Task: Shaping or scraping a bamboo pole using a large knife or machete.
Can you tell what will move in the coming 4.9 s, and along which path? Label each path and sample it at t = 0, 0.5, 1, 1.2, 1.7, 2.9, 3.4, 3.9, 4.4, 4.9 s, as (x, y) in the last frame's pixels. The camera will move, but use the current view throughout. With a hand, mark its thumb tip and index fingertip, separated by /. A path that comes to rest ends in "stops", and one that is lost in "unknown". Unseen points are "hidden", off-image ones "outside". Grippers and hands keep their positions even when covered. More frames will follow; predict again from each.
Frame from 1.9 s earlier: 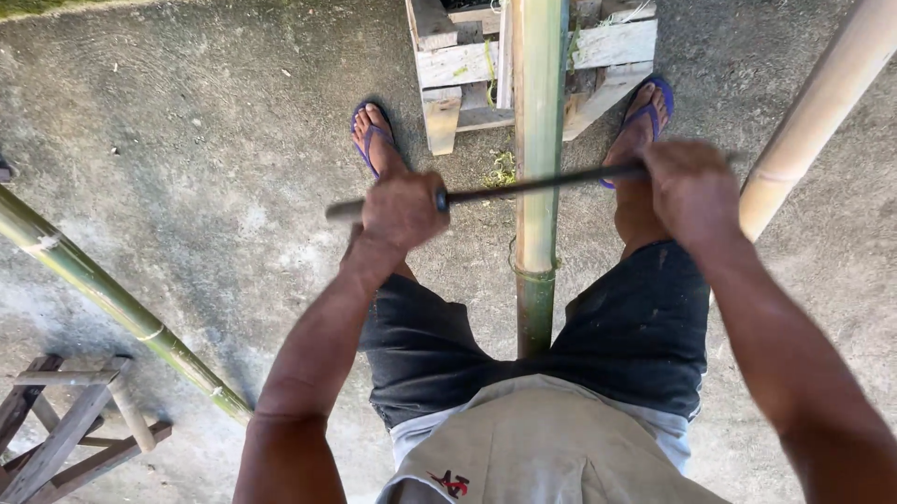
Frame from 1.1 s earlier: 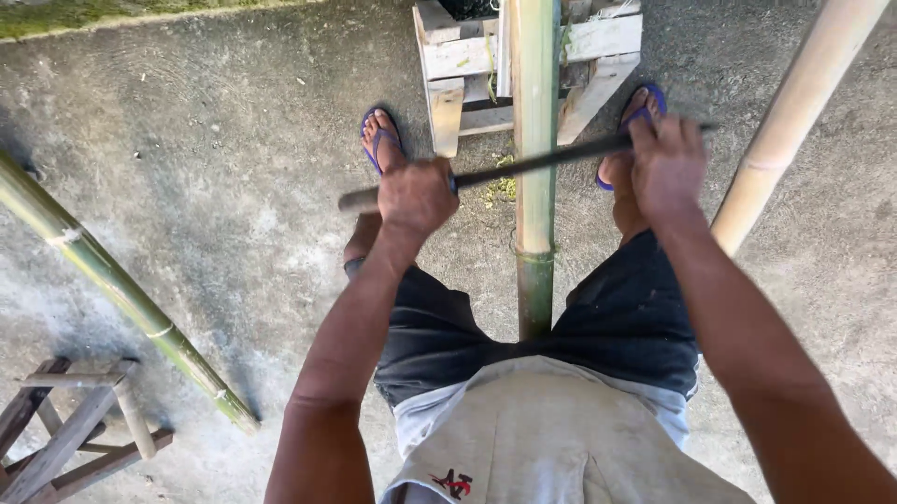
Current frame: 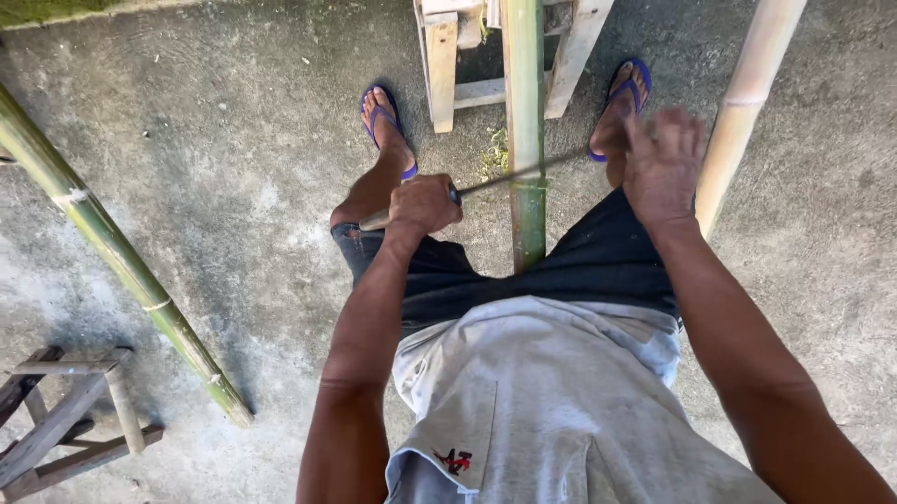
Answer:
machete with wooden handle: (498, 181) (397, 147) (398, 133) (405, 122) outside outside outside (420, 105) (420, 154) (427, 163)
partly shaved green bamboo pole: (526, 126) (528, 106) (526, 88) (525, 88) (526, 97) (528, 95) (527, 85) (527, 89) (533, 79) (533, 79)
left hand: (454, 212)/(448, 195) (454, 232)/(451, 237) (451, 205)/(453, 206) (453, 185)/(457, 187) (487, 53)/(473, 53) outside (483, 11)/outside (478, 181)/(463, 180) (470, 208)/(471, 217) (471, 207)/(475, 218)
right hand: (626, 153)/(630, 113) (517, 184)/(535, 163) (517, 195)/(514, 184) (517, 188)/(512, 180) (515, 173)/(513, 166) (511, 161)/(529, 153) (509, 173)/(530, 163) (511, 198)/(520, 185) (615, 190)/(625, 167) (536, 219)/(567, 189)

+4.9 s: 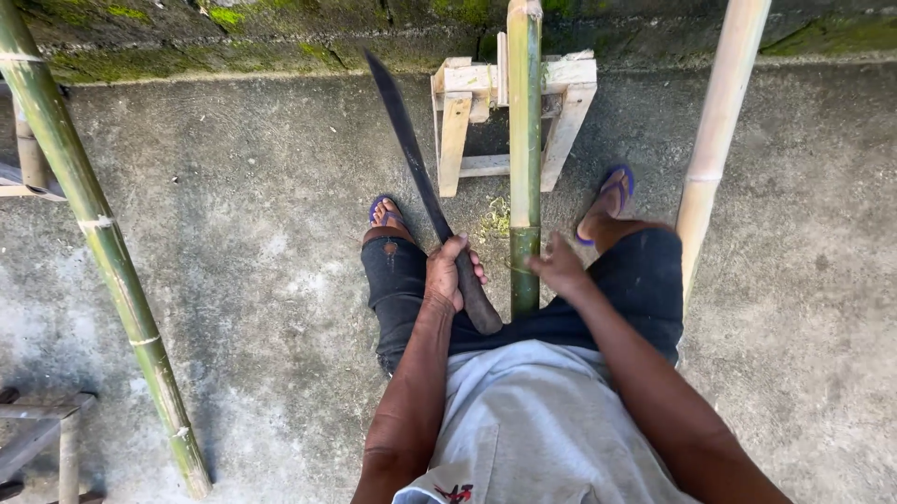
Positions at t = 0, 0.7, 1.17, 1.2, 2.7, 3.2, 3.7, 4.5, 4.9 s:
machete with wooden handle: (426, 193) (453, 144) (499, 112) (498, 105) (375, 21) (380, 60) (400, 88) (419, 82) (442, 52)
left hand: (464, 234)/(468, 246) (482, 204)/(488, 221) (458, 154)/(458, 151) (456, 141)/(452, 139) (401, 54)/(408, 77) (407, 90)/(415, 109) (418, 110)/(420, 130) (437, 112)/(437, 130) (437, 87)/(443, 116)
right hand: (525, 257)/(554, 232) (531, 233)/(547, 248) (570, 82)/(571, 55) (568, 80)/(572, 63) outside outside outside (514, 13)/(528, 18) outside/(534, 11)

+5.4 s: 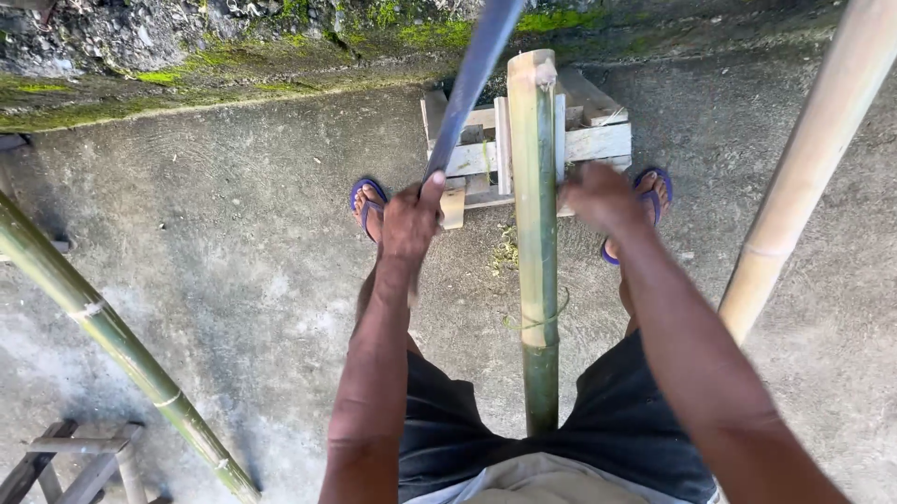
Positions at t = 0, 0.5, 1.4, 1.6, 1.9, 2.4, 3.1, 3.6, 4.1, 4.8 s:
machete with wooden handle: (448, 133) (413, 202) (501, 66) (500, 58) (502, 66) (503, 74) (505, 103) (514, 230) (522, 342) (495, 130)
left hand: (438, 173)/(440, 206) (420, 247)/(431, 270) (475, 80)/(444, 104) (478, 80)/(446, 105) (481, 83)/(448, 106) (481, 91)/(449, 105) (478, 122)/(437, 141) (493, 261)/(458, 262) (496, 380)/(466, 372) (470, 150)/(433, 168)
right hand: (575, 184)/(571, 183) (596, 114)/(587, 109) (610, 45)/(638, 22) unknown

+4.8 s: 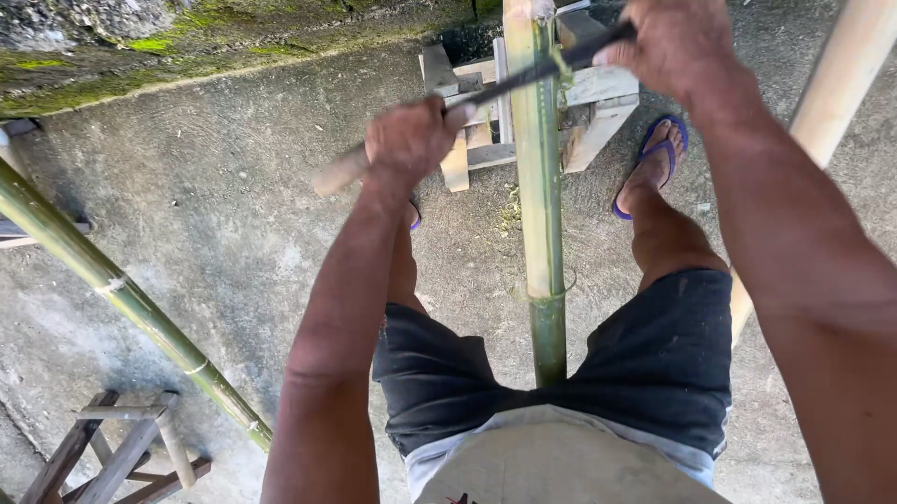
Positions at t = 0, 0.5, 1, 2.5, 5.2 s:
machete with wooden handle: (498, 90) (480, 34) (493, 48) (518, 136) (511, 29)
left hand: (471, 112)/(436, 135) (466, 47)/(433, 64) (471, 65)/(429, 86) (496, 147)/(457, 165) (476, 51)/(448, 63)

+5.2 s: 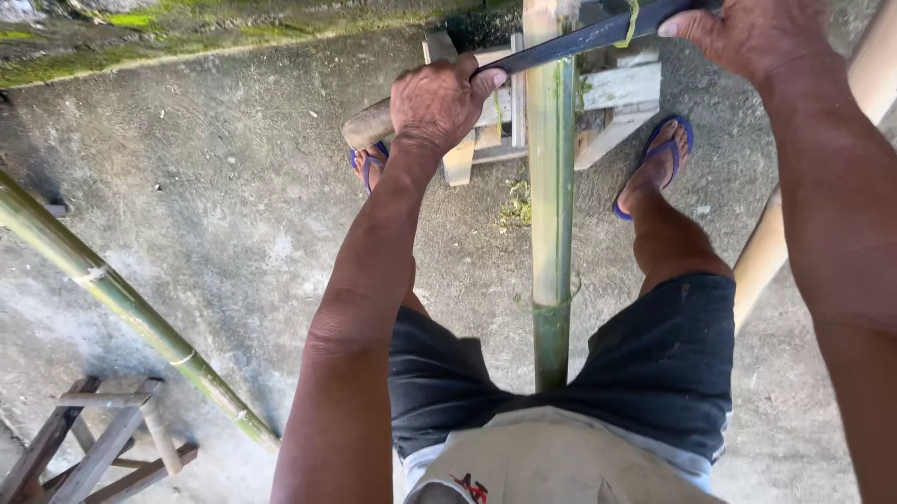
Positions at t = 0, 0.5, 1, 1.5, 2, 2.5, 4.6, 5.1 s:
machete with wooden handle: (540, 53) (553, 68) (542, 27) (564, 175) (550, 350) (570, 341) (528, 65) (549, 58)
left hand: (502, 76)/(468, 83) (510, 78)/(470, 88) (505, 61)/(472, 66) (522, 209)/(484, 203) (513, 372)/(486, 358) (529, 383)/(495, 369) (493, 68)/(461, 77) (508, 77)/(475, 82)

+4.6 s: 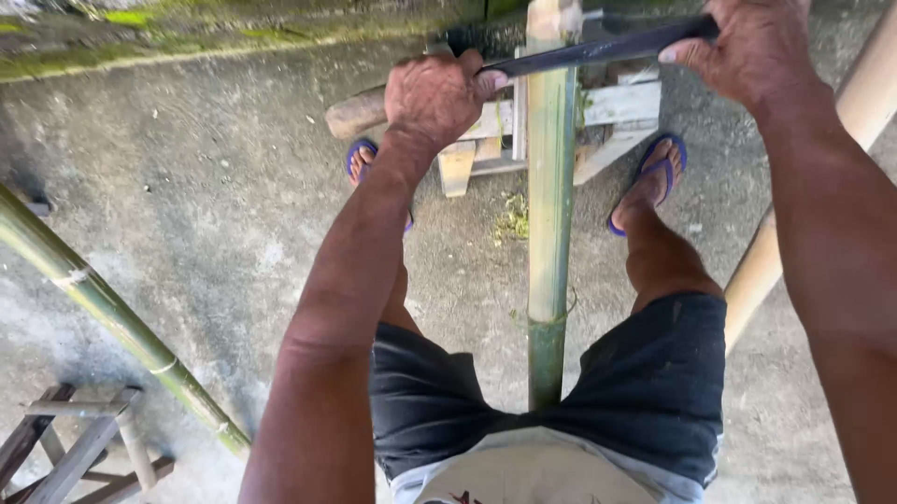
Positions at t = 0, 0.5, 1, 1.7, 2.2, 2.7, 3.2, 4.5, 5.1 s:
machete with wooden handle: (540, 62) (563, 56) (563, 46) (483, 83) (473, 55) (509, 88) (509, 101) (518, 335) (487, 61)
left hand: (503, 67)/(466, 75) (519, 78)/(482, 81) (517, 74)/(480, 84) (414, 126)/(380, 130) (419, 100)/(388, 109) (450, 114)/(420, 118) (463, 130)/(429, 130) (465, 353)/(444, 341) (462, 88)/(429, 79)
right hand: (665, 59)/(703, 16) (695, 38)/outside (684, 21)/(717, 7) (606, 72)/(631, 49) (611, 24)/(629, 17) (644, 59)/(687, 17) (658, 84)/(684, 52) (605, 339)/(641, 306) (634, 47)/(658, 48)

